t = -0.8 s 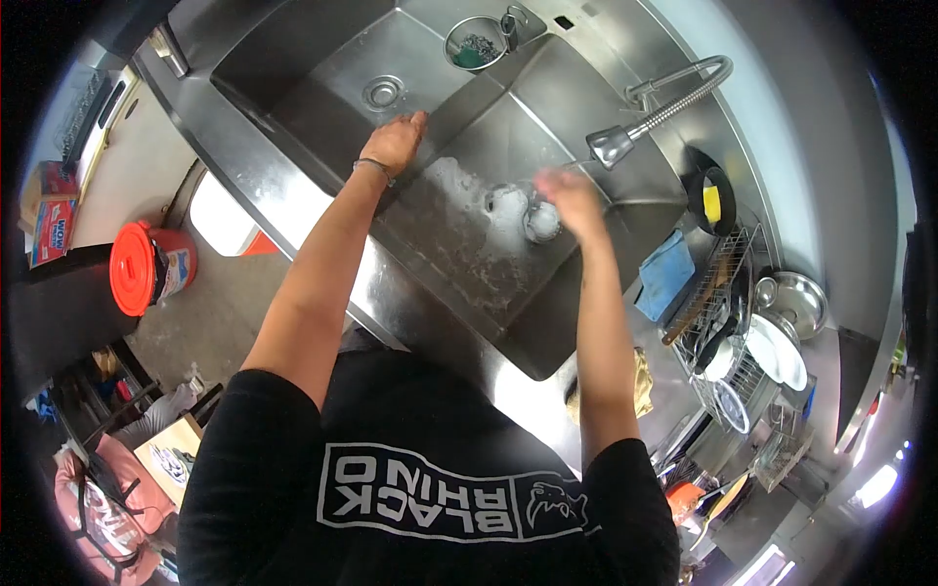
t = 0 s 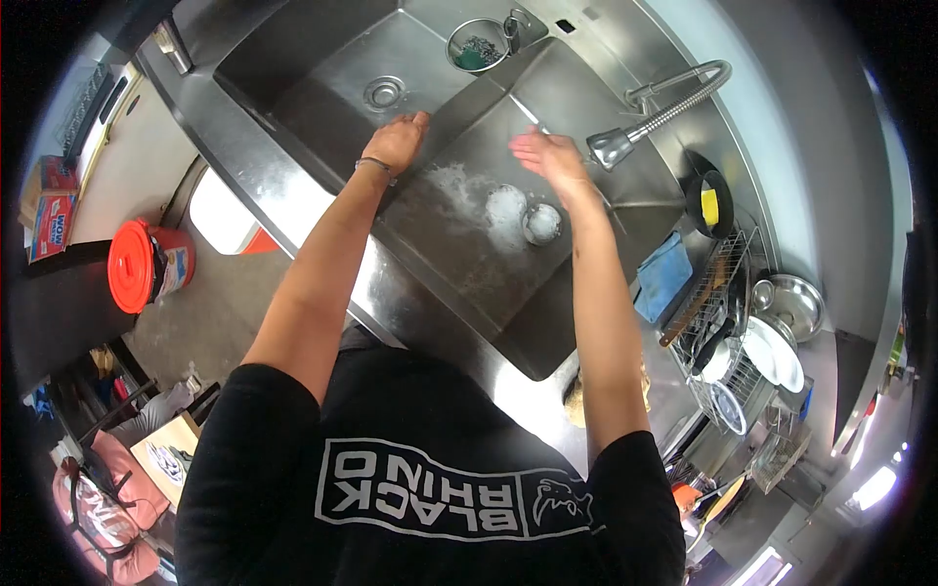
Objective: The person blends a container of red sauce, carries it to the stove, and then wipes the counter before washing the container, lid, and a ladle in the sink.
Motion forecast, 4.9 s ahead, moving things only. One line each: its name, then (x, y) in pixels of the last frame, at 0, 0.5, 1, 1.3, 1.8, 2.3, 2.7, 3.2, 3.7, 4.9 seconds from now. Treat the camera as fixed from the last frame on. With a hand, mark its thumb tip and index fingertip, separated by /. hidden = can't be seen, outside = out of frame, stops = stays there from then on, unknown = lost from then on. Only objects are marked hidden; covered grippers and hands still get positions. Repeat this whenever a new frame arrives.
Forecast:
right hand: (526, 127)/(511, 143) (551, 139)/(542, 149) (497, 142)/(490, 152) (516, 166)/(504, 179) (554, 156)/(550, 171) (513, 119)/(505, 132) (525, 135)/(528, 147) (569, 136)/(578, 145) (531, 152)/(533, 171) (539, 148)/(534, 173)

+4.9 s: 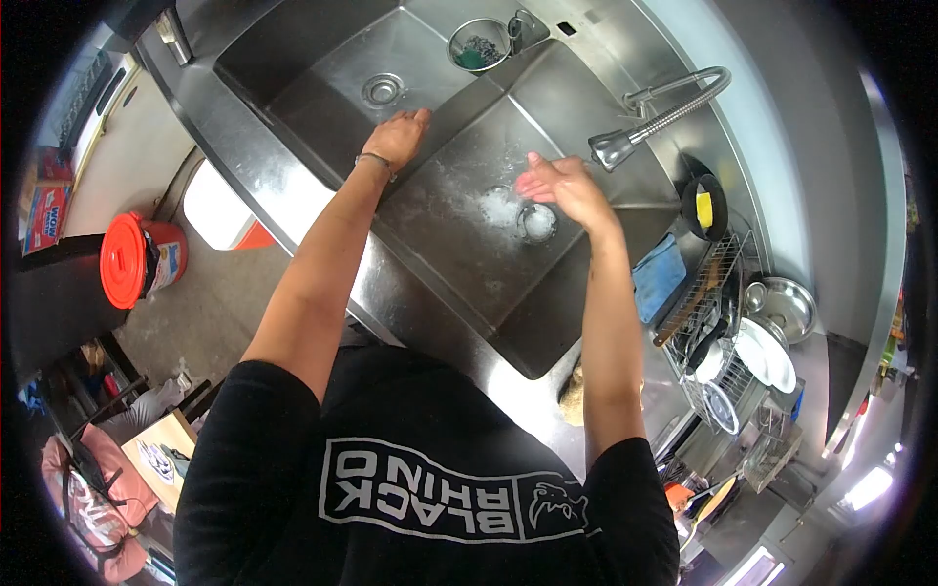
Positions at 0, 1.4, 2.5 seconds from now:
right hand: (540, 148)/(534, 172) (519, 200)/(522, 216) (507, 188)/(510, 202)

